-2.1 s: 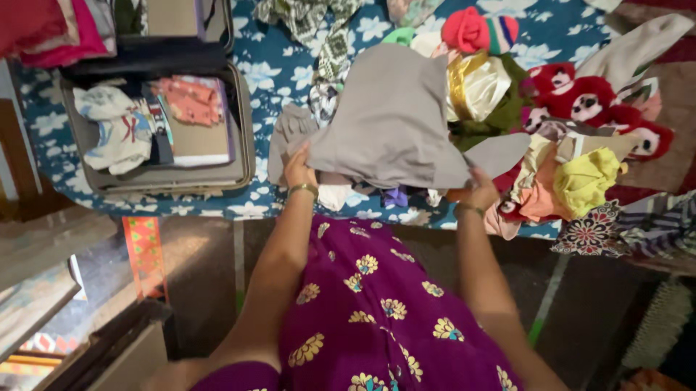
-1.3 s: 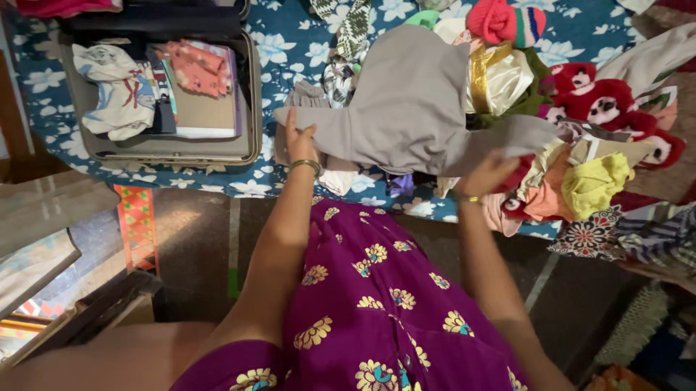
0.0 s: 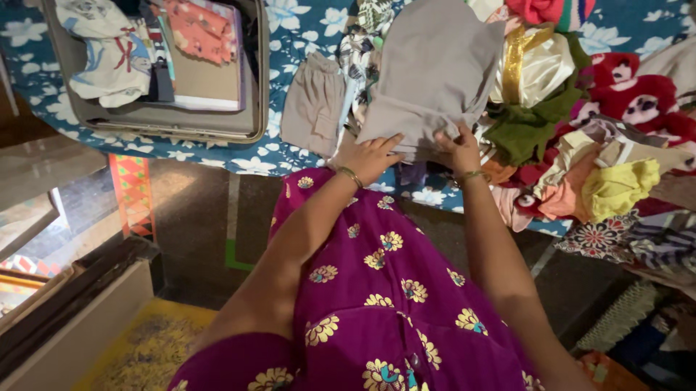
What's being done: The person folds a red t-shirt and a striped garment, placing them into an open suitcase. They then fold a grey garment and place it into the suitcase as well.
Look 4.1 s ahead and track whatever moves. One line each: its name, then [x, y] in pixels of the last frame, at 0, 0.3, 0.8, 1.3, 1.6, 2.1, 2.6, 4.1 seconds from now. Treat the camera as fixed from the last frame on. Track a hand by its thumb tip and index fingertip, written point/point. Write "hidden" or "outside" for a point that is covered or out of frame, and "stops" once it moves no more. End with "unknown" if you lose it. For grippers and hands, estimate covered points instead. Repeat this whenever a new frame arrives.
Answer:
grey button-up shirt: [435, 78] [432, 84] [446, 85] [446, 85] [446, 85] [446, 85] [446, 85] [456, 80]
folded grey elastic-waist pants: [313, 105] [313, 105] [306, 106] [318, 115] [388, 158] [535, 216] [496, 169] [492, 166]
left hand: [387, 162]/[400, 156] [368, 142]/[360, 129] [312, 118]/[306, 125] [301, 117]/[295, 117] [351, 122]/[339, 101] [417, 173]/[425, 134] [396, 148]/[398, 115] [393, 145]/[390, 131]
right hand: [442, 134]/[446, 123] [447, 141]/[459, 134] [460, 163]/[477, 148] [466, 164]/[468, 161] [462, 157]/[454, 156] [499, 166]/[476, 163] [479, 162]/[488, 146] [463, 170]/[497, 147]

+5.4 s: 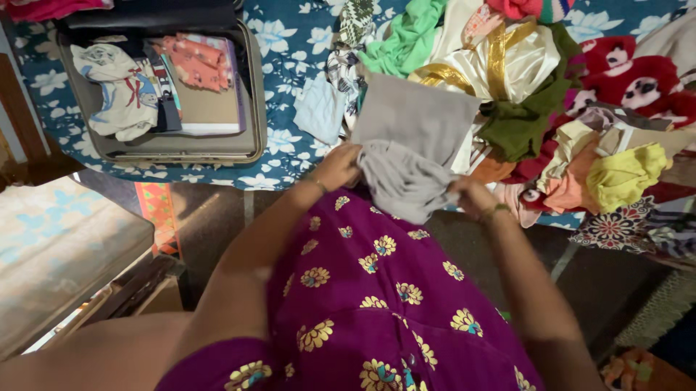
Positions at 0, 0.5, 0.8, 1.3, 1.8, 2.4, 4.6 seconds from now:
grey button-up shirt: [411, 143] [419, 124] [416, 122] [416, 118] [395, 135] [209, 150] outside
left hand: [358, 164]/[363, 142] [377, 103]/[368, 91] [380, 114]/[369, 95] [384, 102]/[359, 91] [365, 122]/[364, 109] [174, 125]/[201, 117] outside
right hand: [449, 186]/[442, 175] [483, 105]/[464, 118] [452, 140]/[462, 119] [458, 118]/[461, 104] [446, 128]/[453, 105] [292, 104]/[303, 99] outside

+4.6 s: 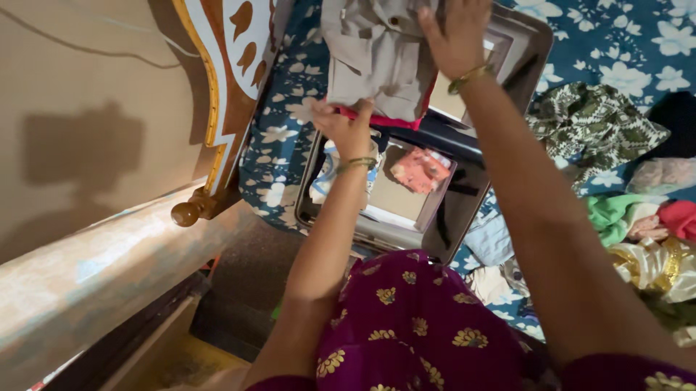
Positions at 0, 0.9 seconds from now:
grey button-up shirt: [381, 52] [413, 94]
left hand: [371, 99]/[318, 96] [489, 279]/[505, 275]
right hand: [425, 21]/outside [546, 275]/[555, 272]

